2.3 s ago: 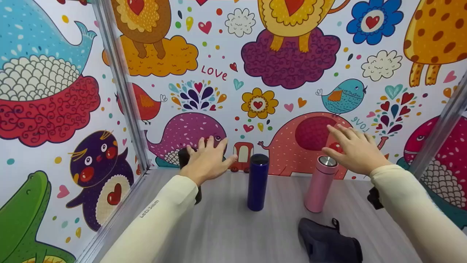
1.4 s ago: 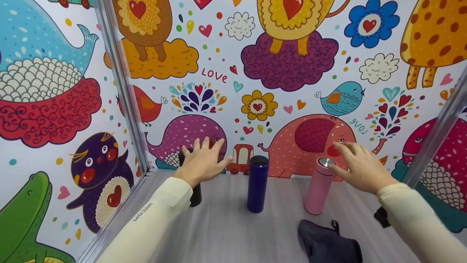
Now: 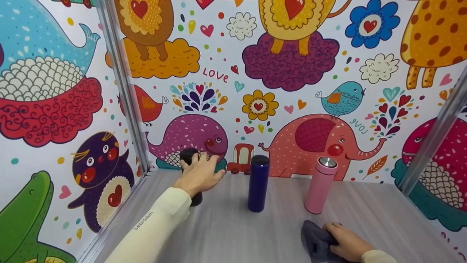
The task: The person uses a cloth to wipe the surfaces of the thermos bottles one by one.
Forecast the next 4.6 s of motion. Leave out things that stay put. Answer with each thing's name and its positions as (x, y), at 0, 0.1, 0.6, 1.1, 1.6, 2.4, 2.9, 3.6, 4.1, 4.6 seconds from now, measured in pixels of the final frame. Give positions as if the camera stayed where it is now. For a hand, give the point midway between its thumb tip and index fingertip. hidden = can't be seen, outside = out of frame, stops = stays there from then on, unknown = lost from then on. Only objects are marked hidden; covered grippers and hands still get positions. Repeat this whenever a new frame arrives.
dark gray cloth: (323, 243) (322, 238) (352, 210) (347, 219) (342, 222) (333, 205) (311, 193) (288, 195) (283, 200) (278, 213)
black thermos bottle: (192, 178) (192, 178) (192, 178) (192, 178) (193, 178) (221, 192) (248, 202) (261, 210) stops
left hand: (221, 167) (220, 167) (218, 168) (198, 154) (191, 158) (223, 170) (253, 181) (265, 185) (269, 190) (269, 192)
right hand: (326, 244) (329, 240) (352, 210) (347, 218) (343, 223) (332, 203) (311, 192) (287, 193) (278, 193) (273, 210)

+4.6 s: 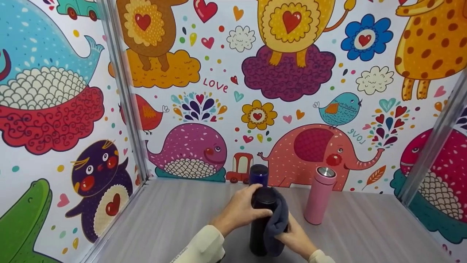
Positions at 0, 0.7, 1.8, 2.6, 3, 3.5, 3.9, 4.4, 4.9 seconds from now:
dark gray cloth: (277, 223) (274, 232) (277, 209) (271, 235) (272, 229) (278, 209) (278, 211) (275, 230) (275, 235)
right hand: (272, 220) (270, 225) (274, 203) (268, 229) (269, 222) (273, 204) (273, 208) (272, 225) (271, 231)

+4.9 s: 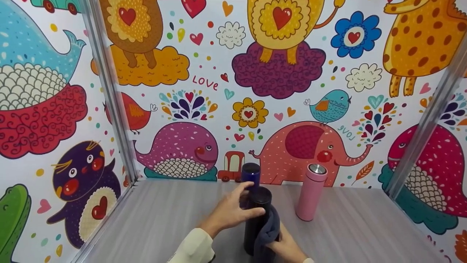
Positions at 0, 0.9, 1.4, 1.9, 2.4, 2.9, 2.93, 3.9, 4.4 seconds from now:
dark gray cloth: (268, 234) (274, 209) (273, 219) (269, 235) (271, 230) (276, 211) (276, 211) (273, 237) (278, 217)
right hand: (264, 230) (270, 204) (268, 214) (266, 228) (267, 224) (271, 208) (271, 208) (269, 231) (272, 216)

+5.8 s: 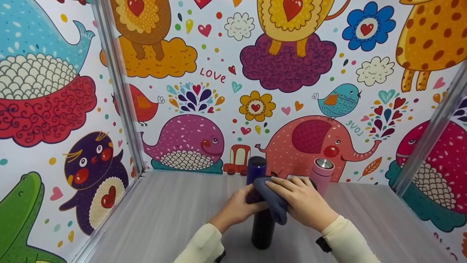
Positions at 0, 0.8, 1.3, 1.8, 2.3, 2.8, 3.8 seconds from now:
dark gray cloth: (274, 196) (273, 202) (278, 196) (287, 201) (298, 201) (295, 202) (290, 203)
black thermos bottle: (263, 218) (264, 218) (264, 218) (265, 217) (263, 216) (254, 203) (237, 180)
right hand: (273, 197) (271, 203) (277, 195) (287, 199) (297, 197) unknown

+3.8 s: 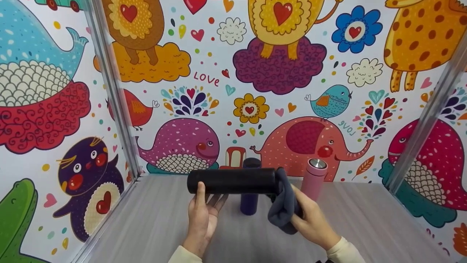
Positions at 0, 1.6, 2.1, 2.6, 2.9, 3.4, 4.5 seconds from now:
dark gray cloth: (285, 203) hidden hidden (285, 211) (293, 218) (297, 222) (299, 230)
black thermos bottle: (232, 182) (232, 183) (234, 187) (230, 182) (216, 169) (184, 151) (180, 180)
left hand: (203, 183) (207, 185) (208, 186) (200, 181) (187, 166) (171, 142) (173, 166)

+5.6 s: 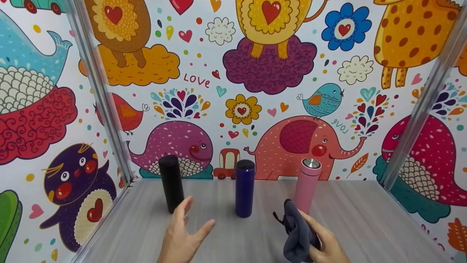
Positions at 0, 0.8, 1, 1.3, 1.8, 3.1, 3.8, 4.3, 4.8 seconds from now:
dark gray cloth: (299, 232) (296, 234) (296, 234) (298, 237) (299, 235) (267, 208) (264, 230) (265, 228) (268, 207)
blue thermos bottle: (244, 188) (244, 188) (245, 188) (247, 187) (249, 195) (245, 223) (245, 224) (246, 226) (250, 228)
left hand: (202, 209) (232, 155) (241, 164) (246, 172) (249, 177) (250, 204) stops
right hand: (293, 227) (292, 229) (291, 230) (292, 232) (292, 231) (266, 205) (259, 226) (261, 222) (265, 202)

